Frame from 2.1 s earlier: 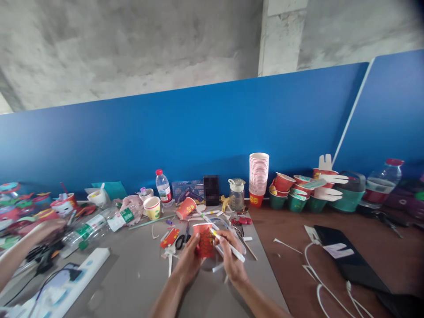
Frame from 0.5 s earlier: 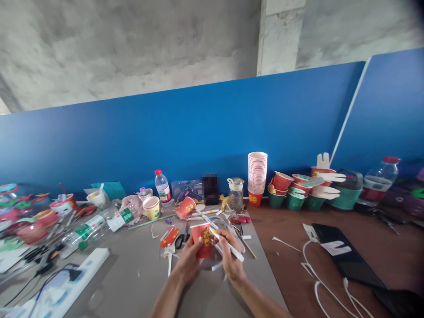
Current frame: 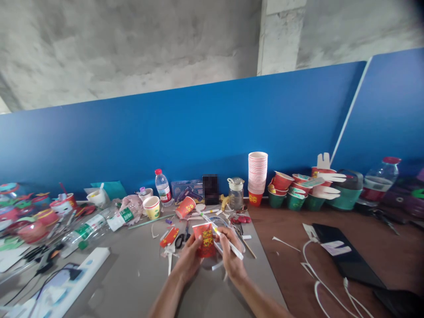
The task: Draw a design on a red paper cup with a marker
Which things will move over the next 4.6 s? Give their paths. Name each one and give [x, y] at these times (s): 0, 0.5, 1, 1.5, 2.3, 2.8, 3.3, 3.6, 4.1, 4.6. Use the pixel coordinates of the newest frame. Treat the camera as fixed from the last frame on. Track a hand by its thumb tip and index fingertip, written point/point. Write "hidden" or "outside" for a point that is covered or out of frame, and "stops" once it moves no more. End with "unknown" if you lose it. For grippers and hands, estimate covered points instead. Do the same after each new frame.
white marker with yellow tip: [229, 243] [229, 243] [227, 244] [226, 244] [226, 244] [227, 245] [227, 246] [220, 250] [221, 248] [221, 244]
left hand: [202, 237]/[205, 230] [202, 237]/[205, 230] [202, 236]/[205, 232] [203, 238]/[206, 232] [204, 238]/[207, 231] [201, 236]/[205, 232] [201, 236]/[204, 233] [196, 230]/[204, 230] [199, 234]/[203, 231] [201, 235]/[203, 230]
right hand: [222, 235]/[217, 233] [221, 235]/[217, 234] [222, 236]/[216, 236] [221, 236]/[215, 235] [221, 237]/[216, 235] [222, 236]/[217, 235] [220, 238]/[215, 235] [214, 243]/[212, 234] [216, 241]/[214, 229] [212, 243]/[215, 229]

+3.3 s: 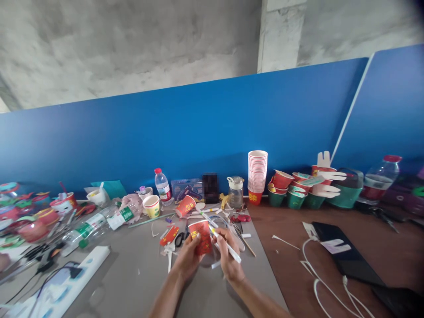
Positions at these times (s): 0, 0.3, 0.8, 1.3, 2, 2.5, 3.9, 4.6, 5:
red paper cup with gold print: [200, 237] [200, 236] [199, 236] [200, 235] [193, 227] stops
white marker with yellow tip: [226, 245] [220, 248] [221, 246] [221, 243] [224, 235] [219, 240] [244, 223] [237, 227] [221, 244]
white marker cap: hidden hidden hidden hidden hidden hidden hidden [226, 223] [210, 235]
left hand: [201, 234]/[203, 231] [196, 229]/[204, 228] [199, 233]/[202, 229] [201, 234]/[203, 228] [200, 235]/[191, 223] [195, 233]/[185, 225] [205, 242]/[209, 235] [214, 246]/[216, 241] [210, 238]/[212, 237]
right hand: [220, 236]/[214, 234] [213, 242]/[212, 233] [215, 239]/[213, 227] [211, 241]/[214, 227] [221, 240]/[219, 223] [221, 248]/[212, 231] [240, 227]/[239, 215] [228, 224]/[229, 219] [213, 241]/[212, 236]

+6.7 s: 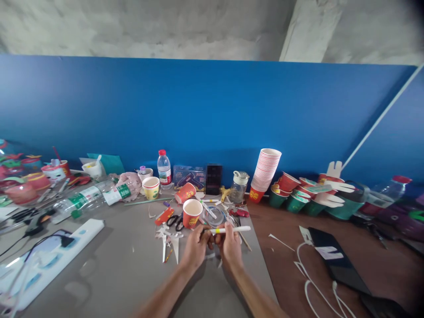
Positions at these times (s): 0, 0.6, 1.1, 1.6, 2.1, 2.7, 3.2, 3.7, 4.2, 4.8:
white marker with yellow tip: [232, 230] [194, 204] [173, 200] [165, 213] [163, 207] hidden hidden hidden hidden hidden
white marker cap: [213, 231] [172, 210] [162, 209] hidden hidden hidden hidden hidden hidden hidden
left hand: [213, 231]/[214, 234] [172, 209]/[173, 208] [163, 209]/[162, 208] [170, 212]/[171, 207] [166, 208]/[164, 202] [177, 194]/[176, 190] [163, 214]/[164, 207] [164, 215]/[160, 216] [161, 209]/[158, 206] [230, 189]/[233, 181]
right hand: [228, 222]/[218, 231] [202, 248]/[197, 235] [198, 247]/[194, 240] [195, 245]/[191, 241] [202, 237]/[195, 232] stops

